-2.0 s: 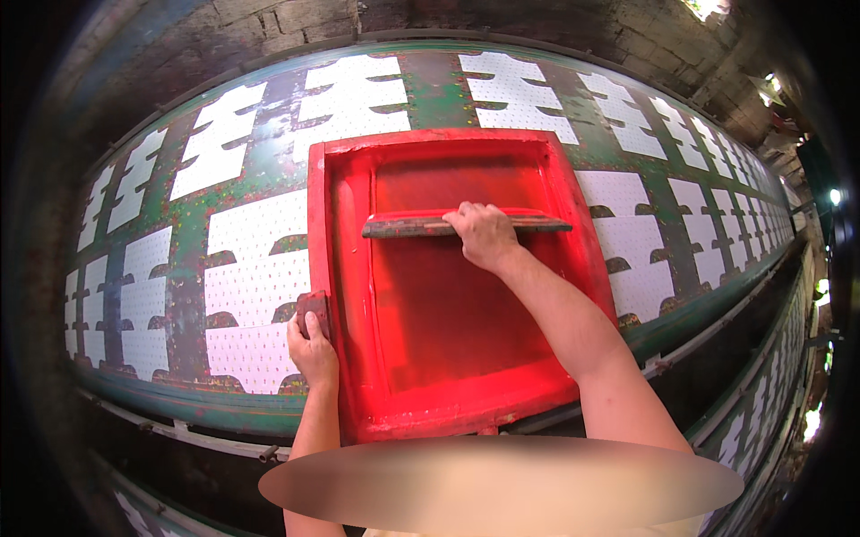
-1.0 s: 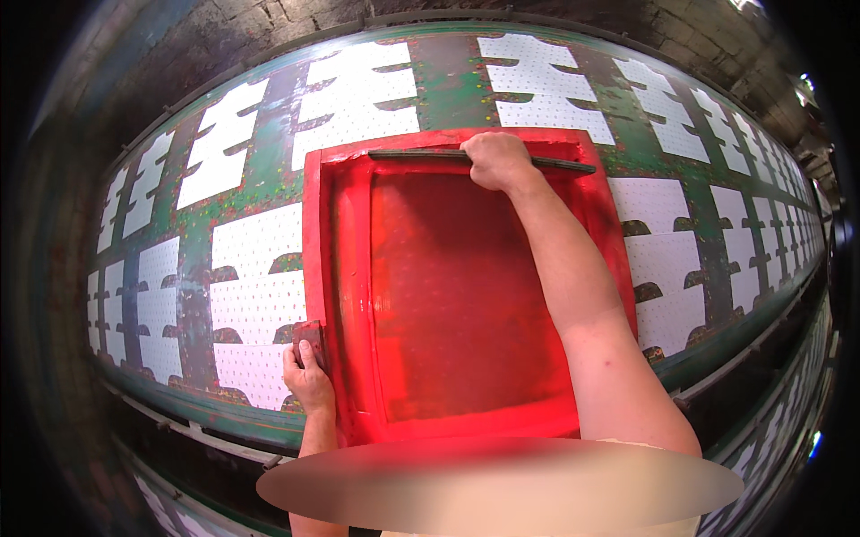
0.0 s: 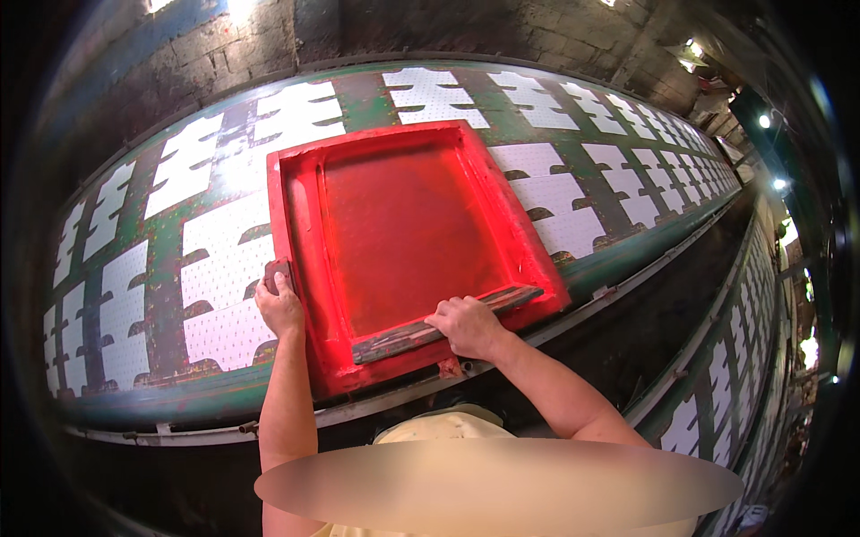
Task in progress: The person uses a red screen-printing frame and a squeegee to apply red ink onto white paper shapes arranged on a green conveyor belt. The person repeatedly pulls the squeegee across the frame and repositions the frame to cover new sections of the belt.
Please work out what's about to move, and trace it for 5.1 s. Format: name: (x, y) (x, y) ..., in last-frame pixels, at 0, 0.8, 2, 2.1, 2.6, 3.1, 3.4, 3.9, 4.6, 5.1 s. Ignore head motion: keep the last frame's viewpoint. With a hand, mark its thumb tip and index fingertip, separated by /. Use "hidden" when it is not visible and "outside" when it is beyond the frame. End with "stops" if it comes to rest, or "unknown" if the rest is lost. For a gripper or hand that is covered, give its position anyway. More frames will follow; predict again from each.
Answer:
red screen-printing frame: (406, 243) (392, 241) (429, 219) (443, 210) (520, 195) (547, 193) (547, 196) (537, 203) (551, 205) (545, 207)
wooden squeegee: (450, 325) (493, 297) (493, 297) (493, 297) (493, 297) (493, 297) (493, 297) (610, 259) (611, 260) (572, 205)
left hand: (277, 273)/(263, 277) (253, 279)/(257, 300) (254, 277)/(267, 272) (264, 269)/(276, 264) (384, 244)/(390, 245) (450, 229)/(457, 236) (453, 228)/(458, 244) (449, 230)/(450, 254) (475, 221)/(451, 226) (466, 231)/(448, 233)
right hand: (447, 332)/(434, 321) (520, 290)/(523, 268) (542, 249)/(547, 234) (551, 245)/(556, 230) (600, 231)/(601, 221) (618, 230)/(615, 218) (618, 232)/(617, 217) (608, 279)/(599, 270) (596, 280)/(584, 270) (561, 217)/(549, 212)

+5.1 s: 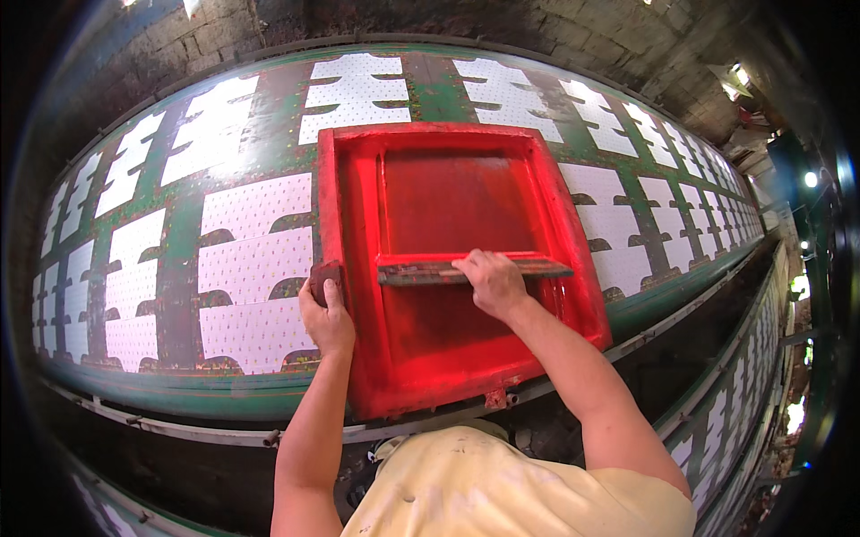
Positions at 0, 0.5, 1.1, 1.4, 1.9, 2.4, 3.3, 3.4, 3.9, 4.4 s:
red screen-printing frame: (457, 255) (454, 249) (448, 249) (450, 252) (463, 259) (463, 252) (471, 249) (470, 247) (477, 245) (531, 228)
wooden squeegee: (476, 270) (456, 162) (461, 147) (468, 165) (497, 284) (503, 361) stops
left hand: (327, 281)/(315, 276) (319, 292)/(306, 289) (317, 296)/(304, 294) (315, 290)/(304, 288) (319, 273)/(309, 274) (321, 266)/(307, 267) (290, 269)/(292, 293) (289, 270)/(300, 288) (287, 278)/(303, 277) (330, 258)/(344, 260)
right hand: (476, 274)/(460, 265) (451, 166)/(439, 162) (458, 150)/(448, 148) (466, 174)/(455, 173) (492, 286)/(474, 283) (488, 372)/(482, 350) (569, 298)/(583, 276) (568, 298)/(580, 278) (579, 295)/(582, 283) (616, 273)/(619, 262)

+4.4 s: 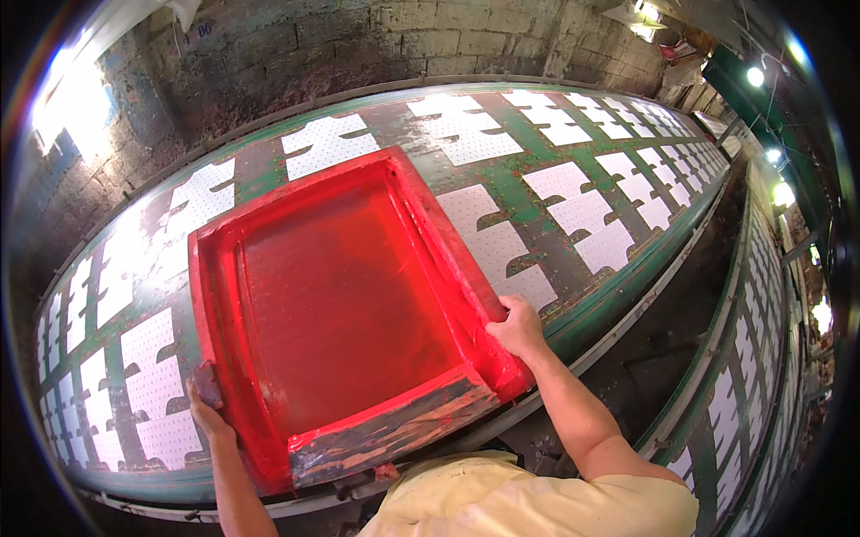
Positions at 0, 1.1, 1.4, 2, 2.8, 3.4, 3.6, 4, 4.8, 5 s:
red screen-printing frame: (347, 309) (474, 265) (465, 273) (470, 273) (471, 278) (462, 274) (462, 274) (457, 274) (466, 281) (470, 282)
wooden squeegee: (398, 427) (398, 427) (398, 427) (526, 342) (514, 328) (447, 224) (435, 207) (432, 194) (456, 247) (476, 279)
left hand: (189, 380)/(205, 377) (323, 345)/(339, 342) (329, 339)/(349, 346) (348, 328)/(348, 341) (361, 328)/(342, 332) (357, 342)/(345, 343) (356, 346)/(345, 348) (355, 352)/(349, 356) (349, 337)/(345, 345) (349, 331)/(345, 341)
right hand: (489, 321)/(494, 303) (580, 281)/(579, 264) (563, 335)/(554, 313) (532, 349)/(516, 347) (516, 335)/(499, 328) (450, 222)/(438, 220) (438, 203)/(426, 201) (435, 186)/(424, 185) (472, 246)/(466, 247) (493, 280)/(480, 283)

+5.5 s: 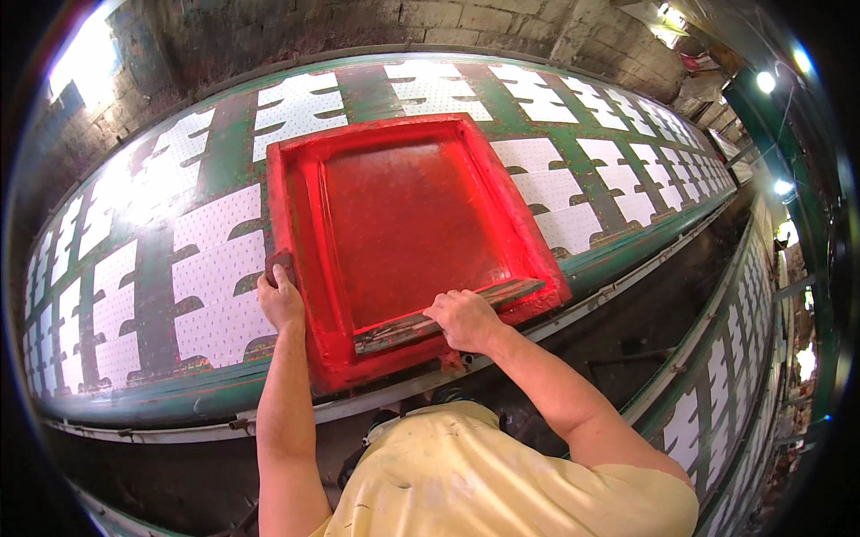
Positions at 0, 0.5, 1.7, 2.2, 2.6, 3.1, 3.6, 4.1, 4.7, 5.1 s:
red screen-printing frame: (407, 239) (403, 231) (416, 223) (472, 203) (528, 193) (547, 193) (528, 207) (542, 206) stops
wooden squeegee: (451, 315) (418, 336) (504, 328) (504, 328) (504, 328) (504, 328) (525, 325) (549, 283) (553, 283) (521, 216)
left hand: (275, 265)/(271, 272) (260, 270)/(258, 285) (251, 276)/(265, 282) (291, 249)/(301, 249) (389, 232)/(395, 234) (435, 225)/(434, 227) (439, 227)/(443, 248) (455, 222)/(439, 231) (461, 222)/(441, 225) (457, 229)/(440, 231)
right hand: (446, 325)/(431, 315) (452, 360)/(445, 333) (534, 258)/(539, 248) (573, 234)/(574, 225) (603, 231)/(602, 220) (614, 230)/(613, 219) (608, 284)/(600, 270) (590, 263)/(579, 259) (585, 263)/(574, 255) (550, 201)/(542, 195)

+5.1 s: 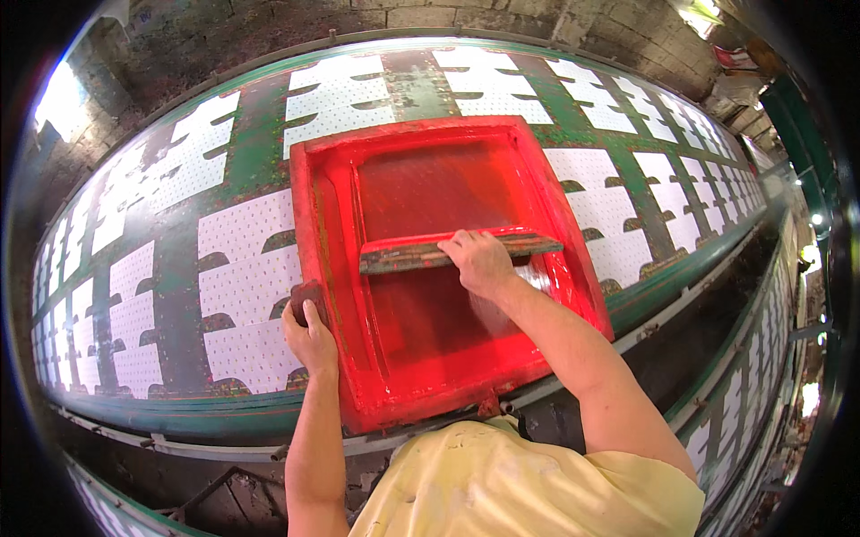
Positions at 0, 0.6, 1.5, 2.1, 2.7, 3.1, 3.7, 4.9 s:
red screen-printing frame: (441, 262) (438, 251) (440, 253) (451, 262) (446, 246) (460, 250) (457, 251) (582, 218)
wooden squeegee: (461, 250) (434, 152) (452, 218) (490, 336) (487, 366) (494, 371) stops
left hand: (306, 302)/(296, 299) (300, 316)/(297, 317) (297, 303)/(296, 307) (305, 286)/(288, 284) (287, 288)/(283, 291) (276, 291)/(273, 307) (275, 299)/(293, 306) (440, 267)/(440, 261)
right hand: (459, 257)/(448, 247) (439, 147)/(422, 142) (460, 223)/(453, 223) (492, 352)/(477, 344) (490, 389)/(488, 361) (572, 292)/(583, 269) (573, 290)/(577, 274) (651, 257)/(652, 243)

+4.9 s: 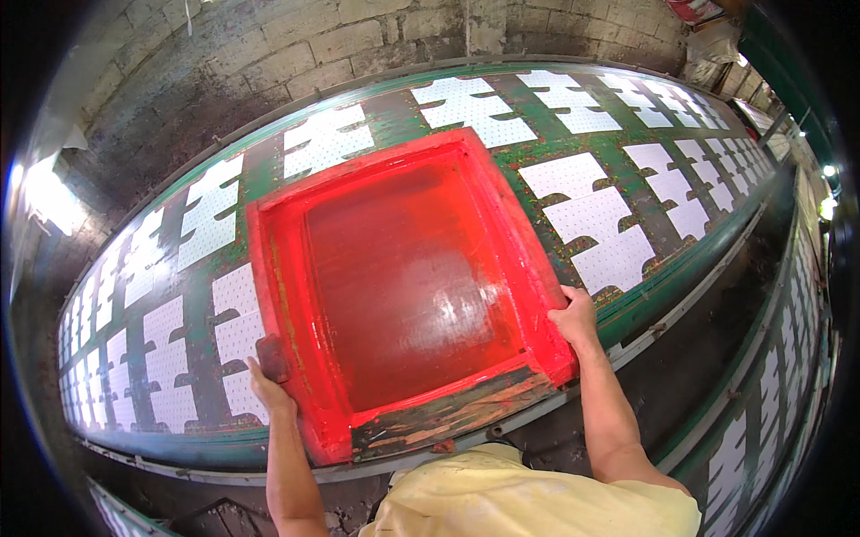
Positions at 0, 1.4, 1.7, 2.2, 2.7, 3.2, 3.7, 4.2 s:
red screen-printing frame: (403, 289) (432, 289) (429, 296) (433, 295) (429, 290) (425, 288) (427, 290) (432, 290)
wooden squeegee: (456, 411) (497, 369) (501, 387) (463, 310) (424, 212) (418, 182) (419, 194) (453, 279)
left hand: (247, 358)/(264, 349) (309, 337)/(304, 338) (314, 335)/(305, 334) (308, 341)/(302, 339) (302, 355)/(298, 354) (298, 359)/(297, 361) (299, 354)/(296, 358) (300, 343)/(300, 344)
right hand: (550, 311)/(555, 289) (496, 384)/(478, 378) (495, 400)/(475, 391) (457, 318)/(441, 309) (418, 212)/(410, 209) (416, 180)/(402, 179) (419, 195)/(410, 197) (451, 288)/(445, 287)

